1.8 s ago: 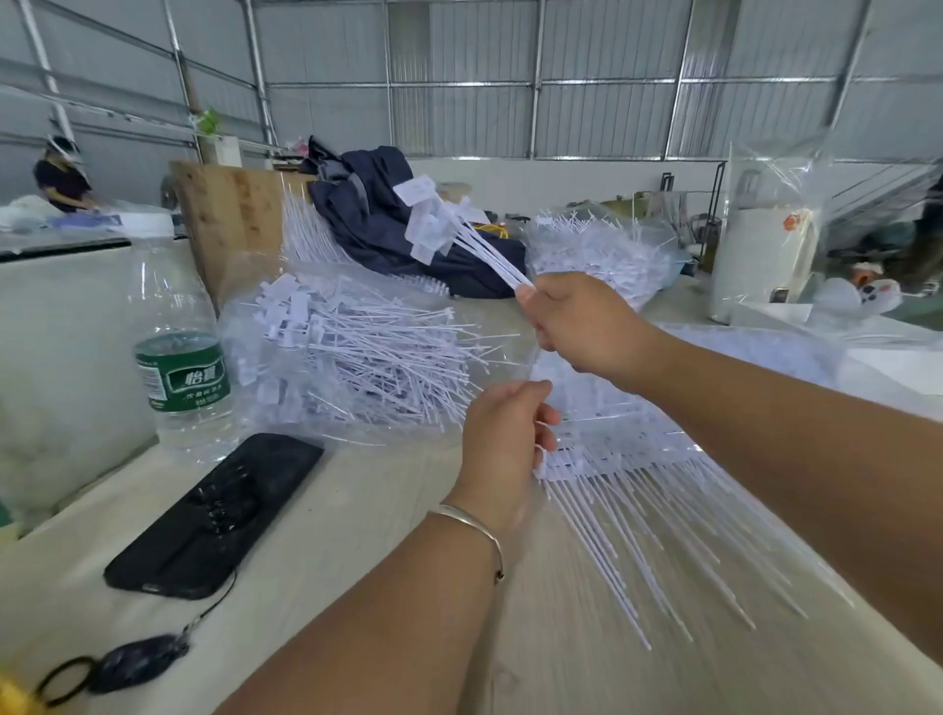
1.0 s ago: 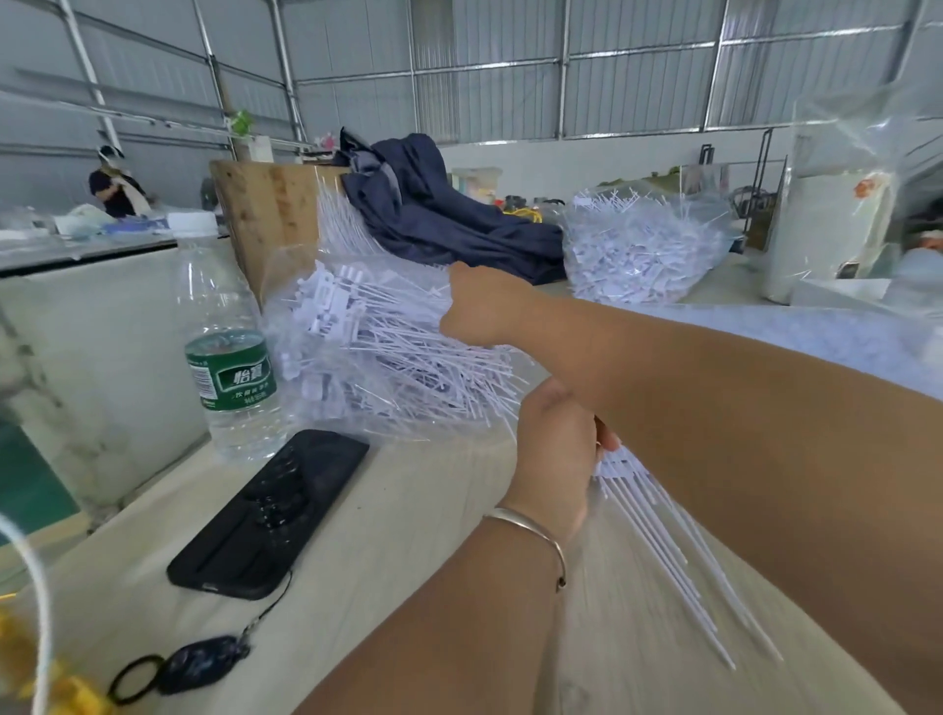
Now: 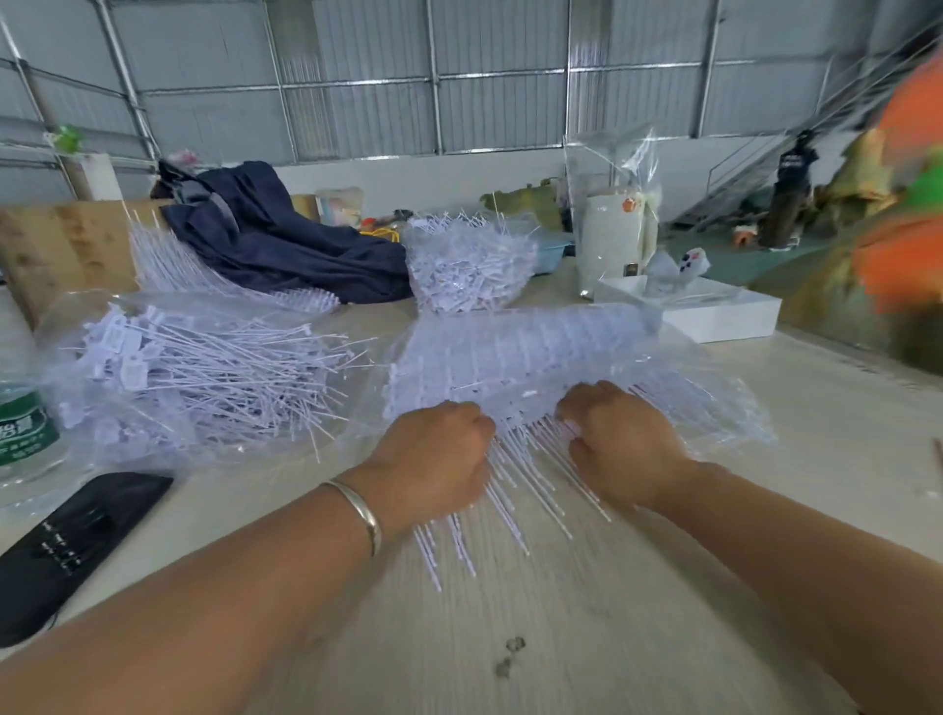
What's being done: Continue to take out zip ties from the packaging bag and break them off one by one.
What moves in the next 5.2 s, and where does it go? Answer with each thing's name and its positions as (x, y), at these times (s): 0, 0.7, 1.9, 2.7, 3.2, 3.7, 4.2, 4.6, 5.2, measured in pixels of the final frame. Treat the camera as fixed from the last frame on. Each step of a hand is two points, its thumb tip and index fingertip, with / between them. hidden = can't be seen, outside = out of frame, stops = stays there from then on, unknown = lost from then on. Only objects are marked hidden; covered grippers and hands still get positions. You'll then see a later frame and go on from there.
connected strip of white zip ties: hidden hidden (499, 462) (529, 492) (534, 490) (576, 478) (621, 485) (630, 421) (601, 479)
left hand: (486, 441)/(483, 439) (420, 416)/(415, 408) (437, 453)/(434, 450) (444, 553)/(459, 543) (468, 500)/(474, 504) (549, 456)/(551, 445) (568, 415)/(550, 461) (497, 371)/(490, 428) (492, 431)/(494, 441)
right hand: (573, 434)/(555, 413) (574, 402)/(585, 404) (504, 453)/(493, 418) (484, 433)/(493, 401) (615, 418)/(592, 411) (615, 441)/(603, 443) (611, 454)/(677, 470) (634, 388)/(696, 395) (494, 418)/(515, 449)

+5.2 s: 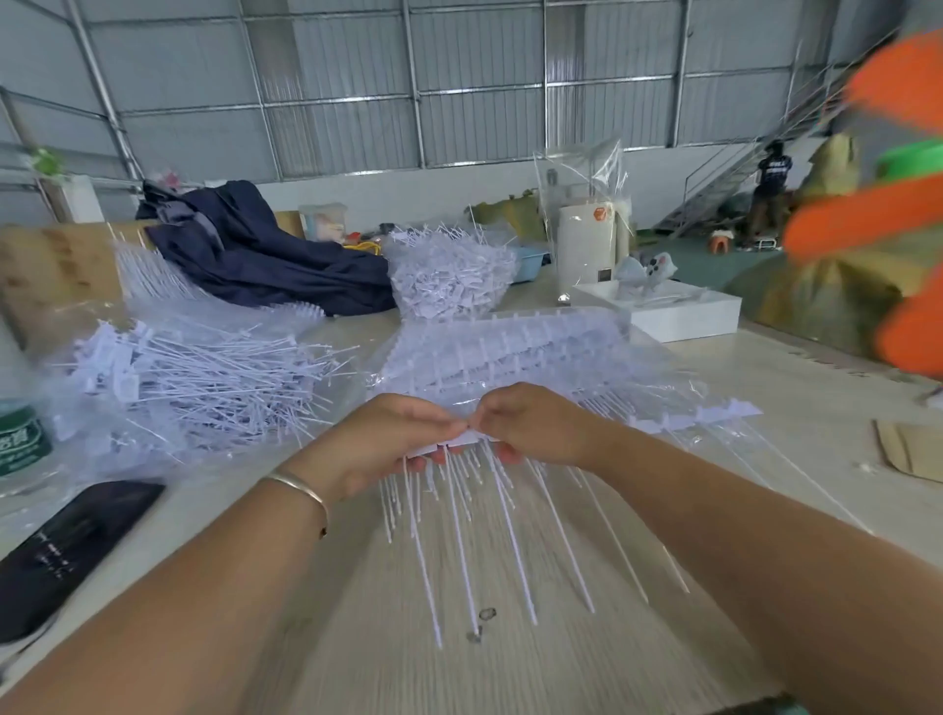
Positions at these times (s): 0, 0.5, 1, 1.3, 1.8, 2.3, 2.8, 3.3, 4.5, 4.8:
connected strip of white zip ties: (567, 466) (593, 440) (590, 441) (572, 449) (559, 458) (560, 450) (578, 450) (567, 451) (560, 470) (562, 453)
left hand: (466, 426)/(469, 435) (435, 398)/(439, 420) (422, 419)/(434, 422) (420, 446)/(433, 438) (436, 443)/(465, 436) (442, 415)/(433, 421) (430, 437)/(424, 444) (427, 419)/(413, 424) (391, 465)/(366, 466) (427, 419)/(405, 428)
right hand: (468, 414)/(488, 442) (477, 413)/(503, 431) (476, 416)/(502, 432) (472, 424)/(497, 443) (469, 427)/(491, 456) (463, 409)/(492, 443) (476, 431)/(493, 433) (492, 416)/(489, 425) (485, 440)/(477, 442) (484, 415)/(490, 429)

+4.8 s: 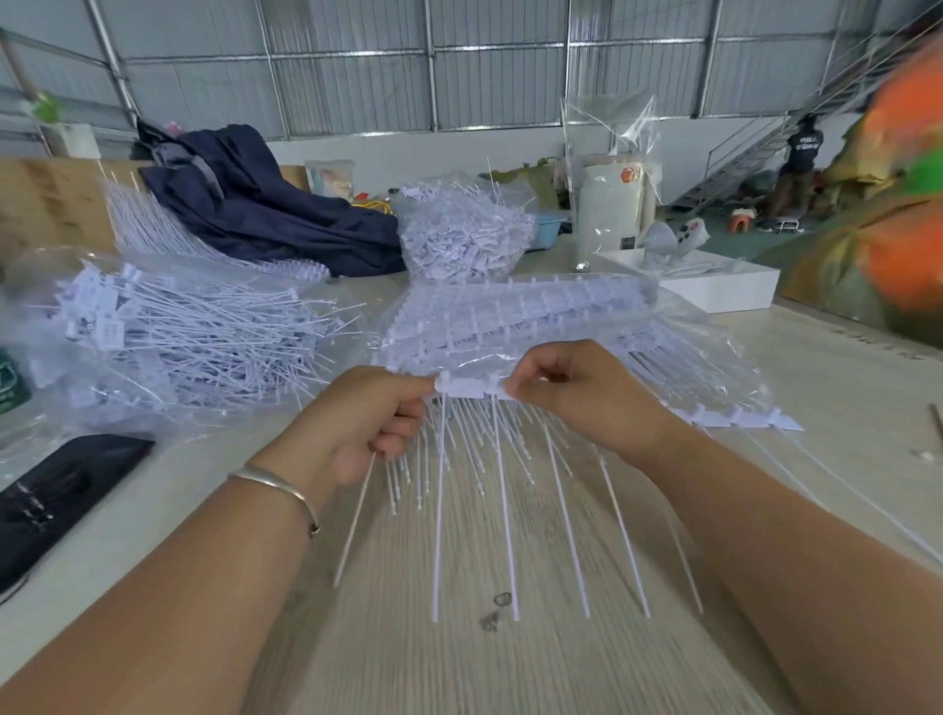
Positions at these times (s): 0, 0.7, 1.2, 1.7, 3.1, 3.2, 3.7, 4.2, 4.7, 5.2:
connected strip of white zip ties: (589, 425) (603, 415) (639, 369) (588, 411) (588, 446) (594, 434) (598, 430) (607, 396) (567, 411) (585, 423)
handful of single white zip ties: (362, 486) (386, 448) (387, 444) (392, 443) (420, 449) (406, 446) (408, 459) (424, 448) (380, 441) (375, 441)
left hand: (439, 382)/(414, 390) (473, 368)/(442, 387) (460, 370)/(441, 382) (452, 366)/(441, 380) (489, 374)/(484, 391) (457, 381)/(451, 397) (453, 382)/(449, 407) (472, 372)/(469, 375) (455, 382)/(450, 390) (455, 415)/(453, 417)
right hand: (503, 379)/(509, 395) (508, 382)/(500, 387) (508, 357)/(501, 371) (503, 350)/(510, 388) (493, 344)/(495, 408) (475, 374)/(514, 400) (497, 372)/(519, 384) (475, 361)/(507, 397) (503, 360)/(515, 377) (505, 361)/(532, 407)

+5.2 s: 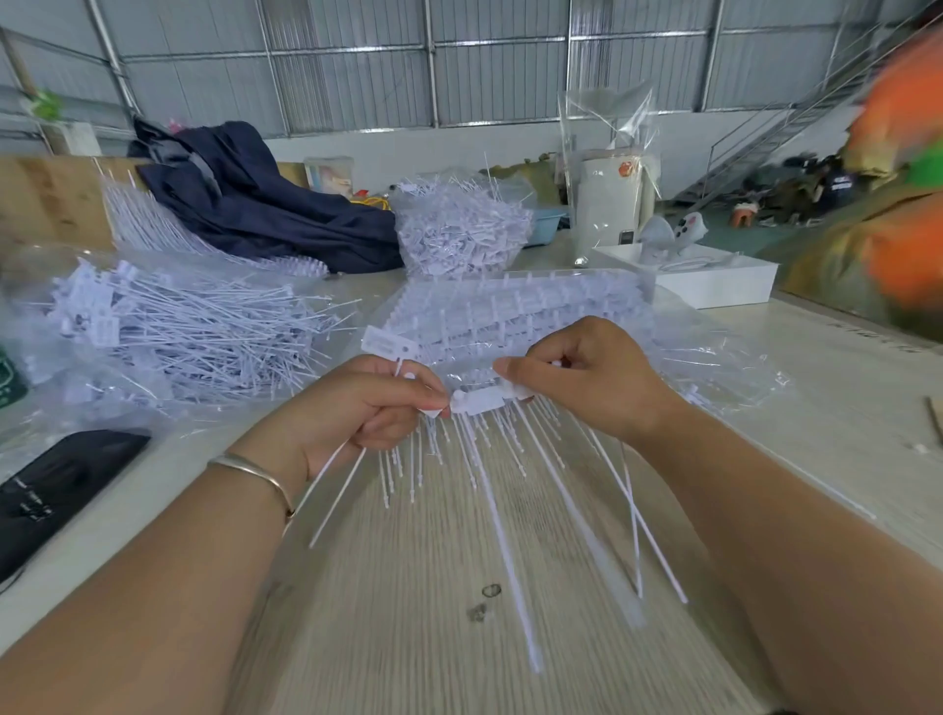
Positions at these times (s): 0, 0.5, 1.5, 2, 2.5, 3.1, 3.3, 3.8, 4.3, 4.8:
connected strip of white zip ties: (575, 416) (564, 420) (550, 402) (547, 388) (555, 400) (569, 412) (561, 423) (563, 424) (564, 410) (549, 410)
handful of single white zip ties: (365, 435) (373, 425) (377, 434) (389, 435) (384, 439) (380, 444) (411, 429) (460, 441) (367, 430) (411, 432)
left hand: (445, 409)/(443, 411) (422, 405)/(393, 409) (453, 369)/(431, 378) (465, 346)/(449, 363) (475, 374)/(458, 381) (479, 426)/(472, 436) (477, 424)/(453, 422) (463, 387)/(451, 403) (379, 388)/(370, 403) (443, 323)/(453, 386)
right hand: (495, 355)/(521, 401) (495, 358)/(544, 394) (497, 367)/(512, 373) (504, 351)/(513, 351) (503, 364)/(499, 352) (521, 397)/(514, 394) (512, 406)/(510, 403) (504, 396)/(512, 398) (516, 383)/(519, 383) (512, 372)/(528, 383)

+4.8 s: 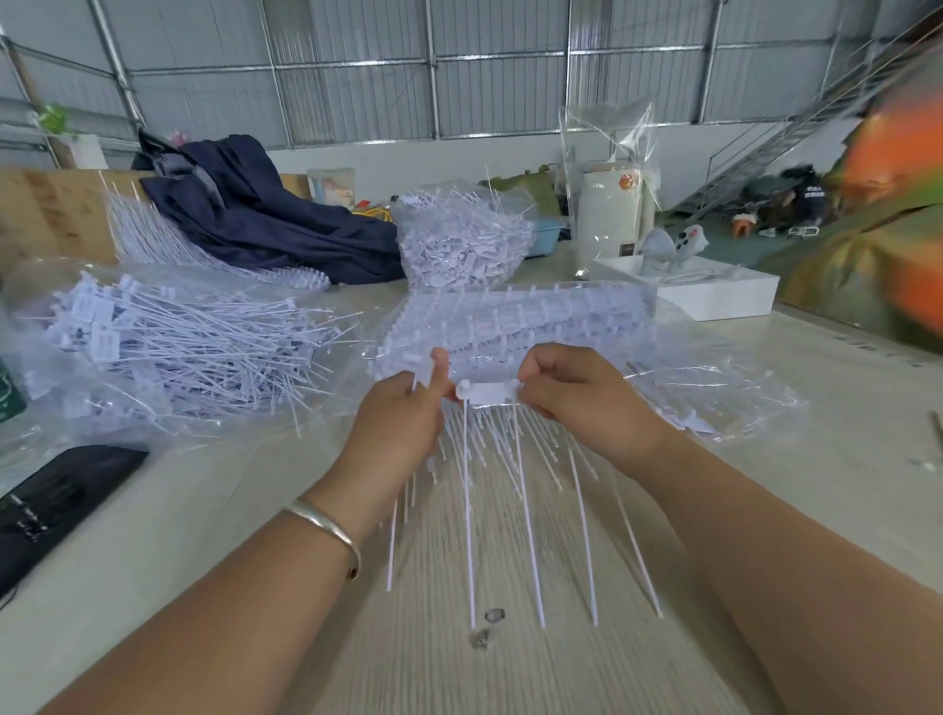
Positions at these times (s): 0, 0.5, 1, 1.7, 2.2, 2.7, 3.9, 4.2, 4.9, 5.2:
connected strip of white zip ties: (553, 427) (550, 417) (550, 426) (540, 399) (553, 423) (560, 423) (546, 431) (540, 413) (538, 410) (538, 442)
handful of single white zip ties: (413, 450) (408, 438) (443, 447) (398, 435) (405, 439) (396, 441) (408, 450) (399, 447) (407, 445) (405, 455)
left hand: (446, 339)/(456, 402) (470, 370)/(435, 394) (497, 359)/(493, 383) (469, 370)/(443, 379) (480, 392)/(467, 403) (435, 361)/(423, 396) (489, 403)/(450, 405) (459, 383)/(418, 389) (474, 395)/(467, 388) (478, 424)/(456, 434)
right hand: (515, 388)/(531, 399) (514, 378)/(522, 395) (498, 376)/(497, 403) (515, 363)/(507, 352) (520, 400)/(501, 383) (515, 384)/(516, 391) (494, 386)/(519, 402) (504, 374)/(520, 394) (493, 362)/(530, 385) (485, 408)/(519, 400)

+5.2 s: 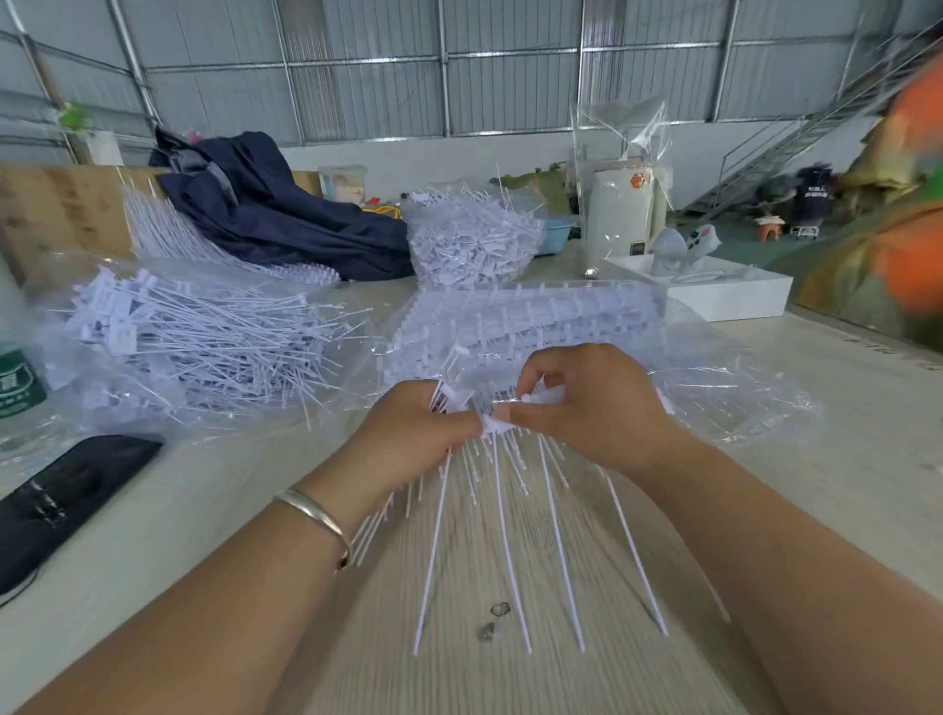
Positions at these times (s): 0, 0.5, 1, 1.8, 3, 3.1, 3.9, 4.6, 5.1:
connected strip of white zip ties: (545, 439) (545, 420) (539, 421) (584, 452) (537, 433) (539, 430) (542, 421) (528, 424) (529, 410)
handful of single white zip ties: (413, 450) (409, 445) (405, 449) (435, 436) (414, 461) (409, 453) (435, 430) (421, 438) (408, 434)
left hand: (486, 420)/(463, 430) (470, 398)/(463, 407) (476, 394)/(437, 416) (460, 443)/(437, 449) (500, 395)/(482, 402) (485, 395)/(465, 398) (490, 371)/(474, 387) (480, 414)/(473, 432) (475, 397)/(452, 414)
right hand: (492, 404)/(526, 397) (509, 374)/(548, 403) (504, 385)/(491, 380) (533, 419)/(523, 438) (501, 398)/(490, 397) (497, 395)/(501, 403) (497, 380)/(501, 399) (497, 399)/(532, 400) (509, 379)/(543, 384)

